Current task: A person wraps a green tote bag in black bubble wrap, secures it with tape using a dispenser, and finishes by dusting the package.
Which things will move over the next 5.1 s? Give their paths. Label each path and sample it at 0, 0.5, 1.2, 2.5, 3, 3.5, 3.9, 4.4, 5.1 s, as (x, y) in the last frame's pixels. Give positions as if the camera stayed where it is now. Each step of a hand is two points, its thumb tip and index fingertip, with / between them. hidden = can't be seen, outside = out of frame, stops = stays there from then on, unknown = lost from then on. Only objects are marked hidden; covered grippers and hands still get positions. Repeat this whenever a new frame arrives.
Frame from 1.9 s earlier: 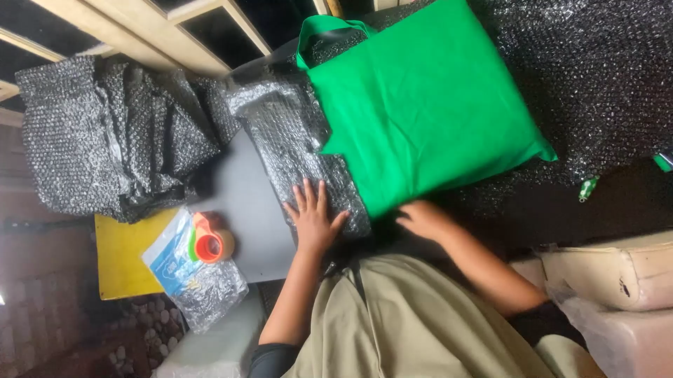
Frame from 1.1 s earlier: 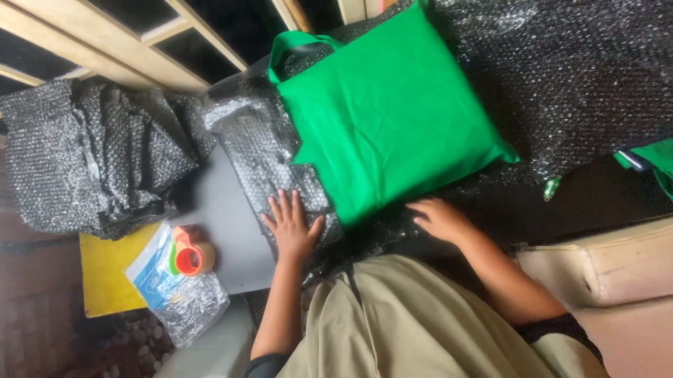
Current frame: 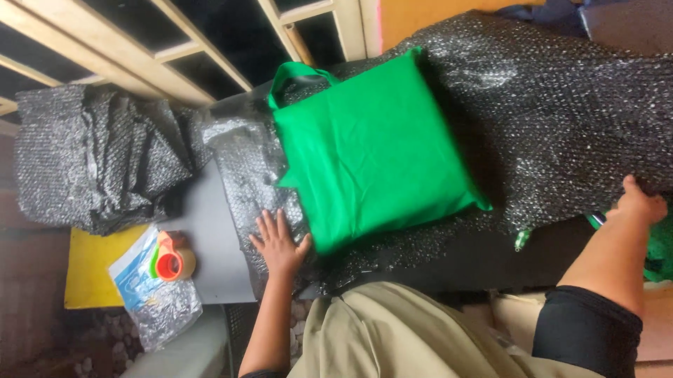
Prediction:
black bubble wrap sheet: (536, 131) (515, 134) (375, 163) (342, 183) (341, 180) (339, 175) (340, 172) (335, 165) (344, 167)
left hand: (309, 234)/(278, 209) (315, 235)/(288, 208) (297, 212)/(291, 207) (290, 223)/(279, 209) (291, 228)/(275, 205) (289, 229)/(275, 207) (289, 228)/(275, 207) (289, 228)/(269, 206) (268, 207)/(253, 180)
right hand: (630, 172)/(641, 188) (582, 126)/(603, 124) (358, 273)/(358, 275) (427, 236)/(461, 223) (450, 113)/(460, 103) (429, 75)/(438, 79) (431, 75)/(432, 75) (417, 60)/(421, 51) (303, 196)/(298, 183)

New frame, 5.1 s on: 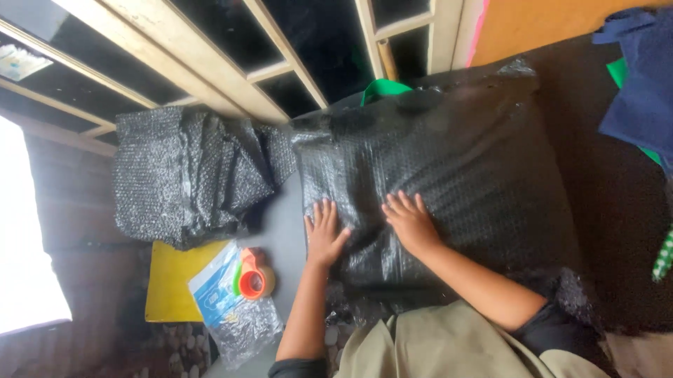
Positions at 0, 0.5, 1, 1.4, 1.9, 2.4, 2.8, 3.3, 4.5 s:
black bubble wrap sheet: (436, 189) (437, 200) (438, 212) (439, 222) (432, 219) stops
orange tape dispenser: (254, 277) (254, 277) (254, 277) (254, 277) (255, 271) (289, 292) (332, 342) (352, 327) (336, 326)
left hand: (351, 229)/(334, 201) (341, 217)/(345, 208) (341, 216)/(333, 201) (288, 240)/(270, 228) (279, 281)/(232, 276) (298, 313)/(273, 298) outside/(315, 329) (348, 351)/(347, 334) (348, 354)/(342, 356)
right hand: (387, 219)/(382, 205) (377, 223)/(374, 215) (338, 272)/(338, 232) (339, 258)/(340, 229) (344, 258)/(341, 229) (339, 260)/(336, 223) (330, 320)/(321, 293) (355, 298)/(362, 301) (333, 309)/(343, 314)

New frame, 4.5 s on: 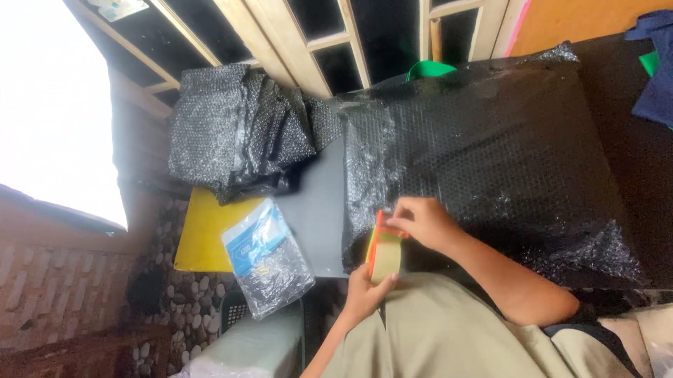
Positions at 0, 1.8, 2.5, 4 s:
orange tape dispenser: (385, 248) (294, 223) (298, 229) (298, 229)
clear tape strip: hidden (394, 165) (395, 143) (379, 157)
left hand: (395, 275)/(387, 279) (308, 231)/(299, 225) (385, 197)/(388, 179) (383, 179)/(381, 182)
right hand: (388, 223)/(398, 227) (412, 167)/(418, 166) (407, 144)/(411, 149) (385, 156)/(392, 145)

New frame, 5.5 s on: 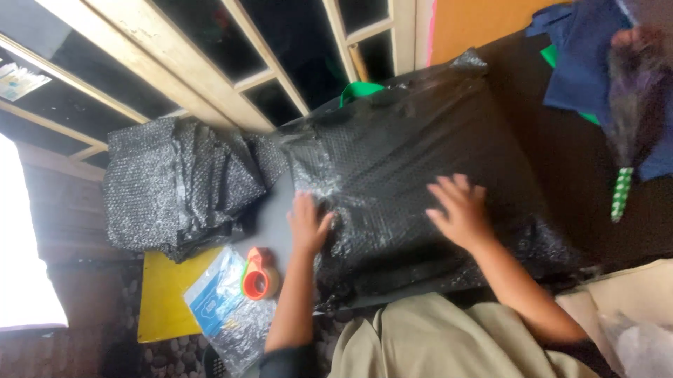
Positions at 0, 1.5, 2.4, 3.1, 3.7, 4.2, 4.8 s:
black bubble wrap sheet: (415, 184) (412, 160) (403, 173) stops
green tote bag: (361, 91) (342, 91) (334, 93) stops
orange tape dispenser: (259, 276) (259, 276) (258, 276) (278, 283) (442, 301) (452, 292) (424, 275)
left hand: (333, 218)/(311, 196) (391, 256)/(375, 243) (285, 291)/(242, 278) (288, 300)/(278, 289) (448, 353)/(419, 281) (465, 341)/(429, 273) (432, 314)/(420, 312)
right hand: (429, 213)/(431, 186) (425, 233)/(418, 224) (424, 290)/(423, 269) (446, 279)/(445, 271) (456, 283)/(469, 259) (471, 273)/(473, 267) (457, 265)/(460, 262)

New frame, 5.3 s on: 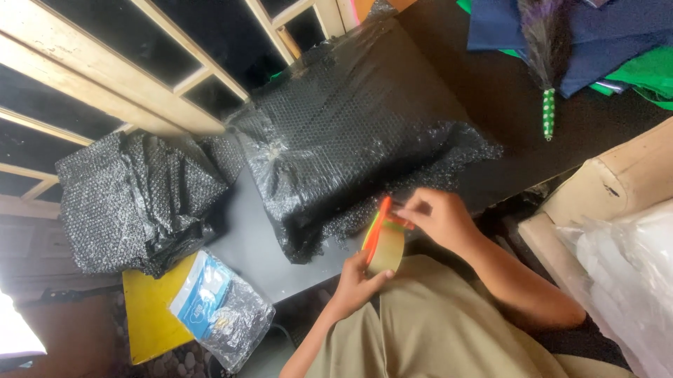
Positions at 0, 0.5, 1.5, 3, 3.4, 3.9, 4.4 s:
orange tape dispenser: (385, 237) (392, 246) (413, 254) (402, 235) (400, 228) (387, 236) (381, 237)
clear tape strip: hidden (425, 214) (440, 221) (501, 201) (504, 194) stops
left hand: (391, 269)/(377, 273) (390, 273)/(382, 274) (405, 284)/(396, 280) (395, 263)/(395, 256) (398, 262)/(394, 256) (401, 265)/(374, 269) (391, 266)/(370, 269)
right hand: (399, 215)/(409, 219) (429, 201)/(439, 205) (437, 212)/(450, 212) (495, 203)/(511, 190) (437, 196)/(436, 177) (407, 211)/(413, 214) (396, 226)/(411, 227)

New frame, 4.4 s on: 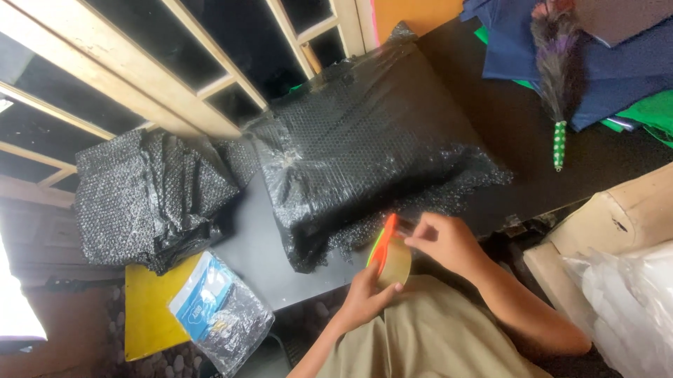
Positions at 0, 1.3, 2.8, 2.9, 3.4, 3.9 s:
orange tape dispenser: (391, 252) (399, 252) (416, 286) (417, 287) (427, 287) (424, 278)
clear tape strip: hidden (419, 225) (436, 257) (440, 262) (448, 270) (490, 241)
left hand: (400, 282)/(378, 283) (391, 275)/(388, 278) (407, 313)/(395, 312) (410, 315)/(400, 309) (428, 325)/(411, 309) (421, 308)/(401, 306)
right hand: (408, 242)/(422, 244) (424, 221)/(442, 226) (427, 246)/(443, 246) (428, 253)/(444, 257) (457, 266)/(469, 269) (488, 232)/(486, 231)

